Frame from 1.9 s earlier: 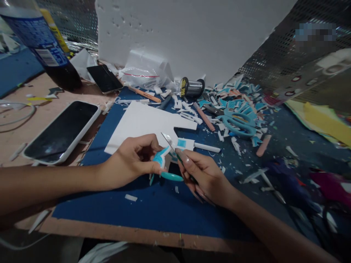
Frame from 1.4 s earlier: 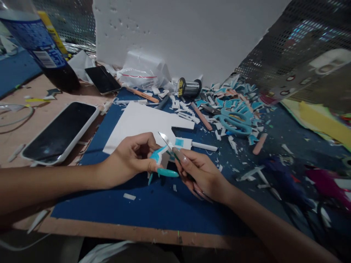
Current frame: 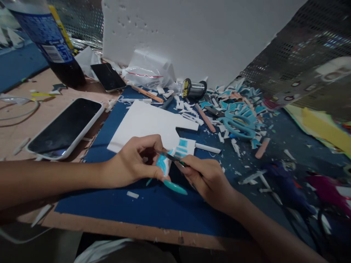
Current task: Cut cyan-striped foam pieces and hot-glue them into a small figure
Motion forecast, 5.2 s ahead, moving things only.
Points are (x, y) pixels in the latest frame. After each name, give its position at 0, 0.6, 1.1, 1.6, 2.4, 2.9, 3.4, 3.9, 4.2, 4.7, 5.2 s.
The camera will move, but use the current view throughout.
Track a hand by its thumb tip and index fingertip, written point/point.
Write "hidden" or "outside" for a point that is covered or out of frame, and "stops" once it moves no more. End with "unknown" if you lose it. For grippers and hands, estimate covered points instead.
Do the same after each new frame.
green-handled craft knife: (180, 161) (180, 164) (178, 167) (179, 170) (179, 167) (188, 164) (183, 168) (181, 167) (181, 166) (180, 165) (183, 166)
left hand: (169, 179)/(153, 160) (170, 184)/(154, 162) (170, 187)/(156, 167) (169, 189)/(156, 169) (168, 182)/(170, 161) (170, 170)/(158, 157) (165, 166)/(161, 156) (167, 166)/(160, 158) (168, 169)/(159, 159) (170, 176)/(162, 162) (170, 176)/(161, 162)
right hand: (182, 164)/(187, 178) (182, 165)/(189, 180) (180, 167)/(189, 183) (179, 170)/(187, 185) (182, 167)/(182, 178) (197, 164)/(187, 168) (186, 163)/(180, 168) (184, 160)/(181, 169) (185, 160)/(179, 167) (184, 159)/(178, 166) (186, 160)/(179, 166)

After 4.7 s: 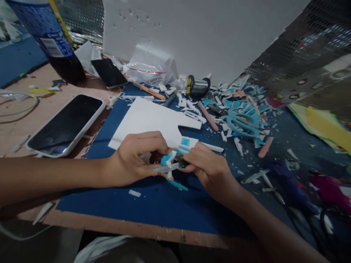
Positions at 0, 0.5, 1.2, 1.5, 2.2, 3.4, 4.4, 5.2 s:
green-handled craft knife: (183, 164) (186, 165) (185, 165) (183, 164) (183, 163) (200, 150) (186, 156) (185, 161)
left hand: (173, 175)/(165, 160) (174, 175)/(165, 161) (174, 182)/(165, 163) (174, 180)/(165, 162) (173, 181)/(167, 160) (167, 158)/(168, 149) (168, 158)/(171, 152) (169, 159)/(168, 152)
right hand: (187, 158)/(181, 165) (190, 159)/(183, 165) (188, 159)/(183, 167) (188, 158)/(181, 165) (187, 157)/(180, 161) (184, 157)/(186, 151) (172, 167)/(177, 171) (175, 169)/(178, 181)

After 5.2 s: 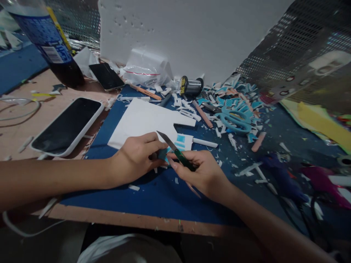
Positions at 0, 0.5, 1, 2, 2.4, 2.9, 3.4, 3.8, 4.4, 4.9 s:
small cyan and white foam piece: (166, 153) (166, 153) (166, 152) (162, 152) (162, 150) (162, 148) (164, 147) (166, 146) (165, 153) (165, 156)
green-handled craft knife: (180, 156) (183, 153) (207, 139) (181, 147) (183, 149) (184, 148) (186, 149) stops
left hand: (166, 155)/(165, 148) (167, 154)/(167, 148) (167, 155)/(166, 146) (176, 161)/(154, 155) (173, 157)/(153, 154) (171, 153)/(152, 153) (173, 154)/(160, 142) (164, 148)/(166, 138) (175, 159)/(166, 154) (174, 162)/(167, 153)
right hand: (170, 163)/(174, 174) (174, 161)/(185, 179) (189, 139)/(196, 164) (175, 149)/(173, 149) (174, 156)/(167, 157) (175, 156)/(165, 155) (173, 158)/(166, 154) (174, 160)/(166, 156) (189, 150)/(186, 162) (191, 149)/(189, 164)

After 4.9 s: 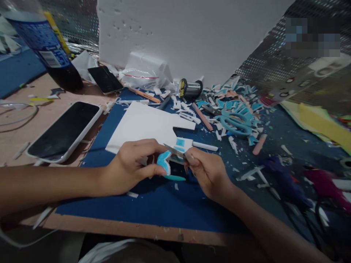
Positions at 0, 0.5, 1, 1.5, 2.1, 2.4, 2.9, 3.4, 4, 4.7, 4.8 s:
small cyan and white foam piece: (164, 162) (164, 161) (171, 157) (170, 150) (169, 149) (168, 155) (167, 153) (168, 155) stops
green-handled craft knife: (184, 156) (182, 161) (188, 158) (189, 151) (195, 149) (190, 151) (192, 153) (188, 158) (186, 158) stops
left hand: (173, 169)/(166, 159) (176, 172)/(157, 165) (170, 168)/(188, 150) (173, 157)/(180, 150) (170, 160)/(173, 145) (170, 170)/(178, 148) (168, 165)/(179, 143) (169, 167)/(180, 147) (168, 167)/(180, 161) (170, 164)/(179, 160) (169, 163)/(181, 155)
right hand: (190, 154)/(188, 170) (173, 168)/(170, 167) (180, 167)/(175, 167) (180, 159)/(173, 154) (187, 153)/(173, 158) (184, 154)/(172, 159) (194, 150)/(195, 169) (186, 153)/(188, 170) (184, 155)/(174, 166) (183, 156)/(183, 173) (183, 157)/(183, 173)

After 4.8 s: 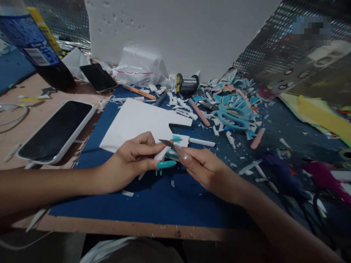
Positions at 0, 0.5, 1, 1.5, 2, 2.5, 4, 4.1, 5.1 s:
small cyan and white foam piece: (162, 153) (161, 156) (161, 144) (157, 144) (156, 144) (158, 149) (159, 138) (159, 139) (157, 143)
green-handled craft knife: (180, 152) (176, 160) (204, 145) (202, 146) (200, 145) (201, 140) hidden hidden (223, 142)
white pen with blue end: (202, 142) (202, 142) hidden hidden hidden hidden (217, 141) (229, 169) (303, 133)
left hand: (163, 160)/(174, 152) (168, 161)/(176, 161) (163, 153)/(172, 127) (161, 154)/(166, 134) (161, 153)/(161, 134) (162, 159)/(158, 143) (154, 143)/(164, 125) (152, 145)/(162, 120) (128, 186)/(129, 185)
right hand: (178, 153)/(178, 169) (175, 157)/(175, 175) (202, 127)/(197, 153) (201, 126)/(196, 153) (198, 127)/(195, 154) (195, 126)/(194, 139) (212, 144)/(200, 126) (208, 159)/(192, 159) (270, 131)/(237, 143)

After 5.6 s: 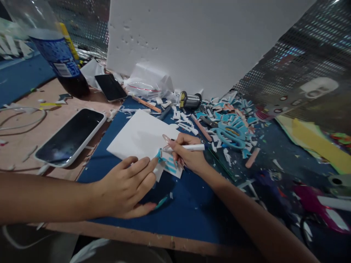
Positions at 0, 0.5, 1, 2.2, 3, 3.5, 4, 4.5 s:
left hand: (155, 199)/(152, 178) (155, 193)/(154, 178) (154, 191)/(153, 177) (153, 190)/(152, 175) stops
right hand: (169, 140)/(178, 152) (165, 142)/(174, 152) (168, 140)/(176, 152) (167, 148)/(177, 160) (168, 146)/(180, 161) (172, 145)/(184, 161) (169, 147)/(182, 162) (170, 146)/(182, 159)

